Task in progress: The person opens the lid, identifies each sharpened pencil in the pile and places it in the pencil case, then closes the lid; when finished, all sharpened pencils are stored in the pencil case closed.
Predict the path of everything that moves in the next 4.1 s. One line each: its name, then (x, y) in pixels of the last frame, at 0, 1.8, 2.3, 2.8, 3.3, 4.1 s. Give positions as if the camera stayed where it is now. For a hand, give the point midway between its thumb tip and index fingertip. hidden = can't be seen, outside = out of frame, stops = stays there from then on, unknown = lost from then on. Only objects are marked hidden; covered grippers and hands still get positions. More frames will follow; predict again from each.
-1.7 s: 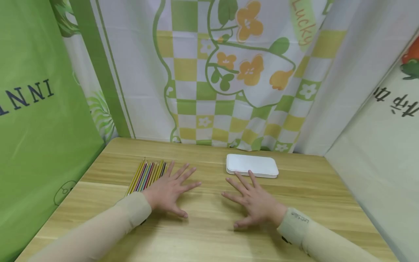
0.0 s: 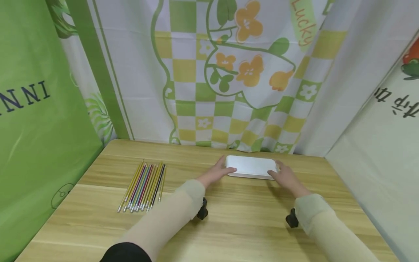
white hinged pencil case: (251, 167) (227, 191) stops
left hand: (233, 161) (207, 188) (207, 188) (206, 185) (206, 188) (206, 190)
right hand: (276, 166) (253, 192) (232, 199) (230, 193) (226, 197) (230, 173)

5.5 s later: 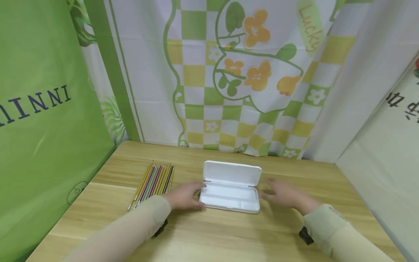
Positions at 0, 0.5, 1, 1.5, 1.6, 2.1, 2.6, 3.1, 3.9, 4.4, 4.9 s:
sharpened yellow pencil: (172, 182) (172, 182) (172, 182) (172, 182) (172, 182) (172, 182) (173, 186) (176, 189) (186, 174) (205, 181) (220, 186)
left hand: (209, 195) (204, 189) (195, 179) (190, 176) (189, 176) (178, 171) (176, 178) (180, 182) (195, 167) (213, 178) (228, 186)
right hand: (263, 186) (256, 197) stops

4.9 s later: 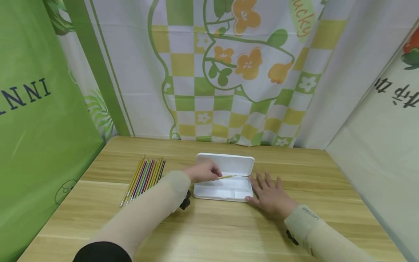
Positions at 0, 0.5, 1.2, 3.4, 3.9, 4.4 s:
left hand: (222, 178) (229, 183) (225, 179) (138, 174) (140, 177) (140, 173)

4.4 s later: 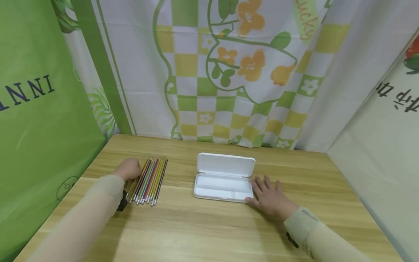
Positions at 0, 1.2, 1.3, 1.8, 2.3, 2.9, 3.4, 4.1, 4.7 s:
sharpened yellow pencil: (134, 179) (175, 172) (184, 173) (207, 174) (219, 180) (224, 183) stops
left hand: (142, 172) (184, 171) (190, 172) (211, 174) (225, 180) (230, 183) (228, 178) (195, 168) (153, 163)

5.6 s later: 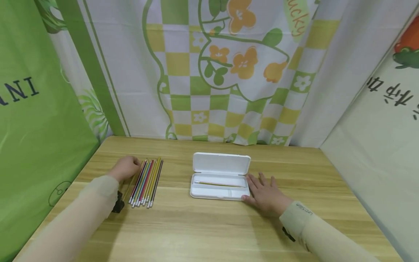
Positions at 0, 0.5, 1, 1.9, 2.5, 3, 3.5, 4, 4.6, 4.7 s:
sharpened red pencil: (137, 181) (137, 181) (137, 181) (135, 181) (150, 162) (177, 162) (203, 171) (215, 177) (219, 178) (219, 179)

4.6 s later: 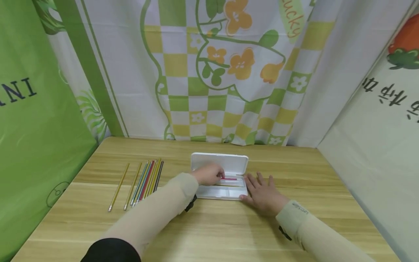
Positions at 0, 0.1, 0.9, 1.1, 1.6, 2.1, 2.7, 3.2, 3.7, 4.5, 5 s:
left hand: (224, 179) (223, 179) (225, 180) (225, 180) (214, 175) (179, 163) (148, 165) (146, 170) (147, 174) (148, 176) (150, 165)

